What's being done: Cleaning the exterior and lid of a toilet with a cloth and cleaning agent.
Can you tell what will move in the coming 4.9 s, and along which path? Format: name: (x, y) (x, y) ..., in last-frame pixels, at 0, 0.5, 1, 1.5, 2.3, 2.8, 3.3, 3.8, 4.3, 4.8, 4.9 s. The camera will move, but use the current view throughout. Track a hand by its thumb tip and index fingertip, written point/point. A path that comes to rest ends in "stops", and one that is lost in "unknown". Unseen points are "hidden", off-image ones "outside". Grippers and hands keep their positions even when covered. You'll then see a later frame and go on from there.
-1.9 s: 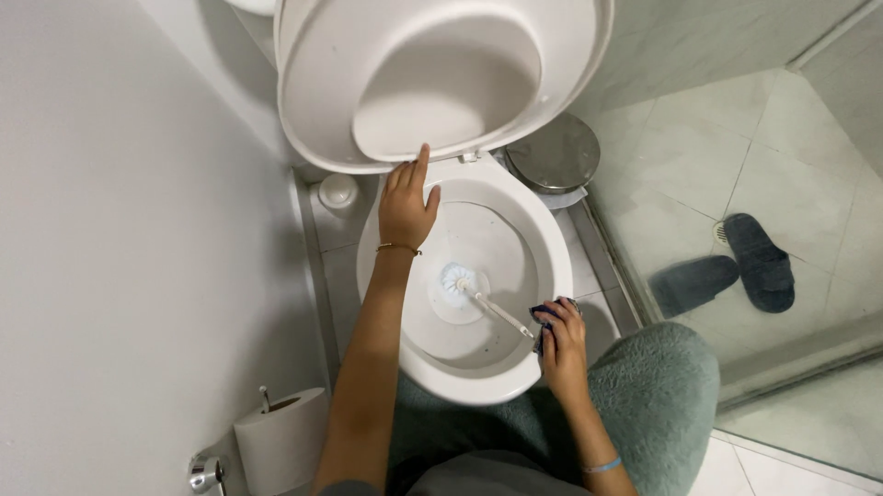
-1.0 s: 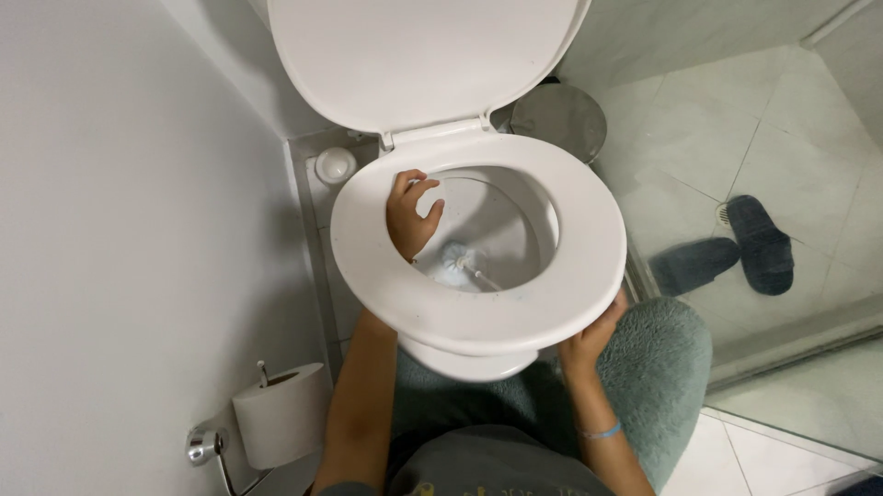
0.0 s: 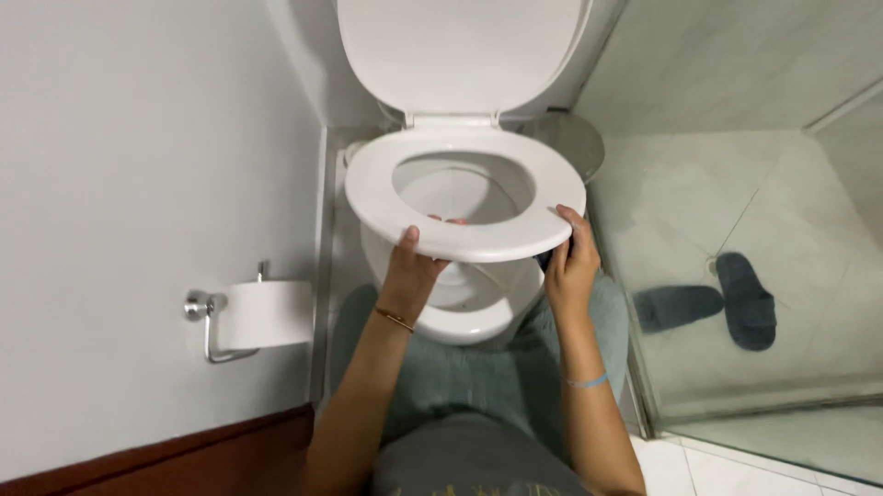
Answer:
dark blue cleaning cloth: (546, 258) (540, 246) (551, 258) (523, 301) (443, 326) (455, 329) (440, 306) (512, 311) (474, 320) (529, 307) (502, 314)
left hand: (415, 227)/(439, 217) (409, 203)/(432, 201) (417, 225)/(430, 205) (414, 228)/(429, 216) (417, 242)/(434, 225) (420, 243)/(435, 226) stops
right hand: (567, 227)/(565, 205) (546, 219)/(575, 177) (553, 239)/(573, 196) (543, 278)/(579, 263) (433, 334)/(438, 312) (457, 330)/(452, 308) (414, 331)/(415, 308) (516, 305)/(513, 286) (467, 328)/(464, 306) (529, 283)/(528, 272) (506, 305)/(507, 294)

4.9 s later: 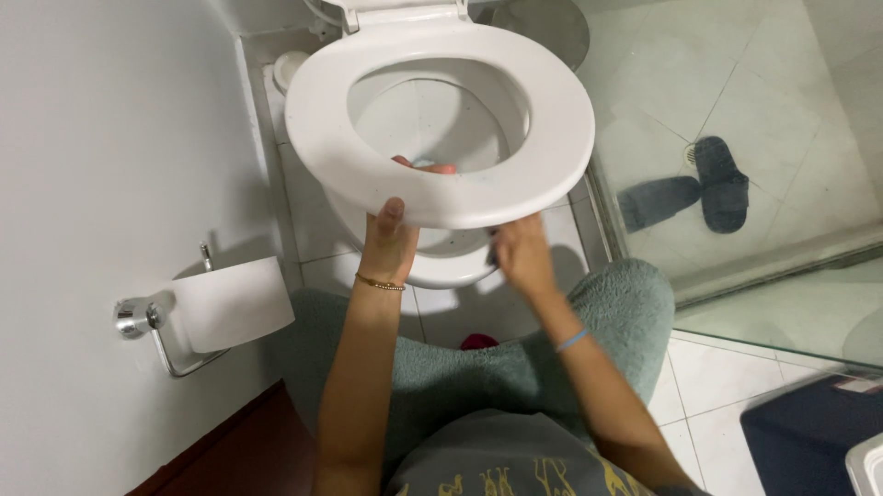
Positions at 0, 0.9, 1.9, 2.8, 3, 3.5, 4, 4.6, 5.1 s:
white toilet seat: (440, 123) (441, 122) (448, 106) (458, 93) (457, 93) (457, 92) (469, 77) (466, 82) (464, 84)
dark blue cleaning cloth: (495, 248) (467, 259) (365, 229) (365, 221) (358, 203) (332, 133) hidden hidden hidden
white toilet brush: (426, 163) (458, 233) (321, 173) stops
left hand: (403, 205)/(412, 168) (375, 198)/(407, 150) (283, 138)/(313, 121) (295, 105)/(315, 104) (292, 103)/(312, 101) (286, 97)/(306, 94) (289, 83)/(309, 85) stops
right hand: (498, 238)/(497, 225) (467, 277)/(471, 246) (367, 265)/(351, 225) (373, 245)/(360, 205) (360, 234)/(348, 192) (311, 164)/(323, 113) (323, 110)/(322, 97) (316, 123)/(323, 110) (320, 125)/(325, 107)

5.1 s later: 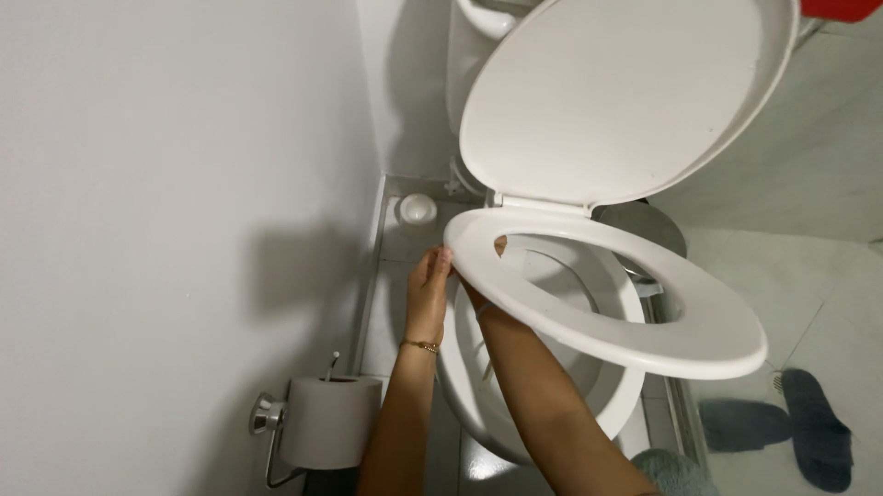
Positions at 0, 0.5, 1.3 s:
right hand: (440, 271)/(448, 256) (440, 244)/(447, 224) (432, 282)/(438, 265)

